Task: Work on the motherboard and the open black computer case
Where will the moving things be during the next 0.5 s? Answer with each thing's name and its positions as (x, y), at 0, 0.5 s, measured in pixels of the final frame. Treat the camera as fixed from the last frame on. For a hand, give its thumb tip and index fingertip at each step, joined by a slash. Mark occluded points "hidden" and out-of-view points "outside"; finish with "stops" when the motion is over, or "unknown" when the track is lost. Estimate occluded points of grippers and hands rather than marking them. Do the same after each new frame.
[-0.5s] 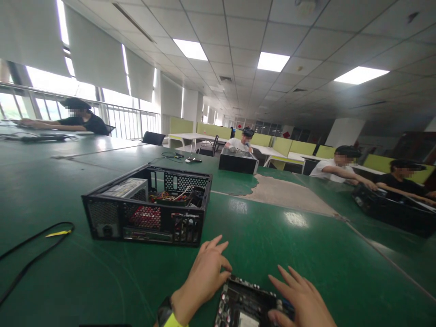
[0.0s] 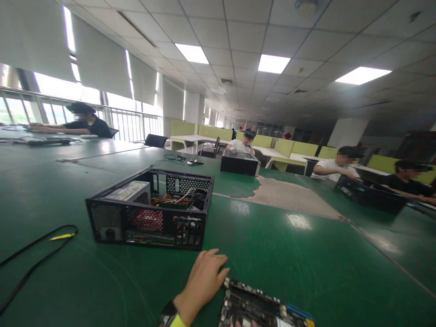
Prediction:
computer motherboard: (291, 298) (315, 281)
left hand: (226, 271)/(229, 268) (224, 268)/(227, 256)

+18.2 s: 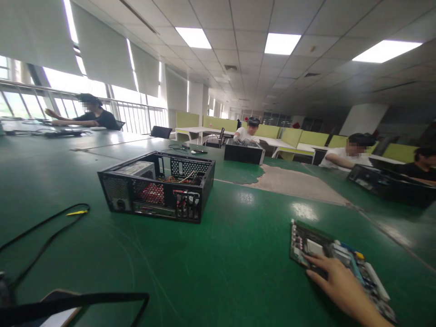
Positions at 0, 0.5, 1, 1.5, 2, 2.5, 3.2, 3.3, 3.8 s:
computer motherboard: (332, 262) (280, 302) (282, 308) stops
right hand: (311, 271)/(306, 257) (280, 268)/(275, 256) (280, 264)/(276, 266) (284, 269)/(277, 268) (289, 271)/(284, 270) (287, 267)/(284, 270) (287, 263)/(284, 268) (286, 264)/(284, 268) (285, 270)/(282, 270)

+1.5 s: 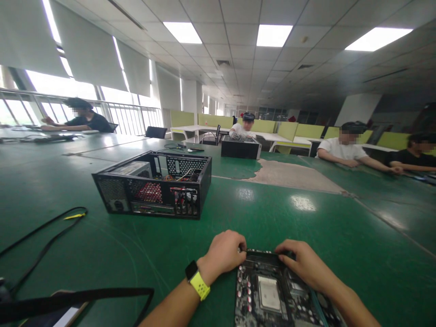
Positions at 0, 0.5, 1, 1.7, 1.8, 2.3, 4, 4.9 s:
computer motherboard: (281, 293) (282, 294) (282, 295) (282, 295) (283, 295) (282, 295) (291, 290) hidden
left hand: (241, 254)/(245, 255) (239, 252)/(243, 252) (239, 251)/(242, 250) (238, 254)/(242, 253) (238, 254)/(242, 253) (241, 255)/(243, 253) (245, 237)/(244, 240) (244, 240)/(244, 243)
right hand: (282, 257)/(275, 257) (287, 258)/(282, 259) (285, 255)/(283, 258) (284, 251)/(282, 256) (284, 252)/(282, 256) (283, 258)/(280, 258) (247, 316)/(251, 307) unknown

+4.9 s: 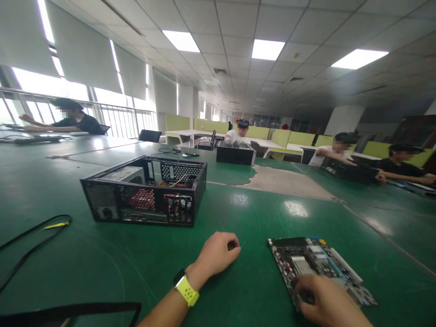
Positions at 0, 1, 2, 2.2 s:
computer motherboard: hidden (327, 233) (339, 227) (340, 227)
left hand: (239, 249)/(239, 251) (234, 247)/(236, 248) (198, 190)/(193, 193) (197, 190)/(192, 194)

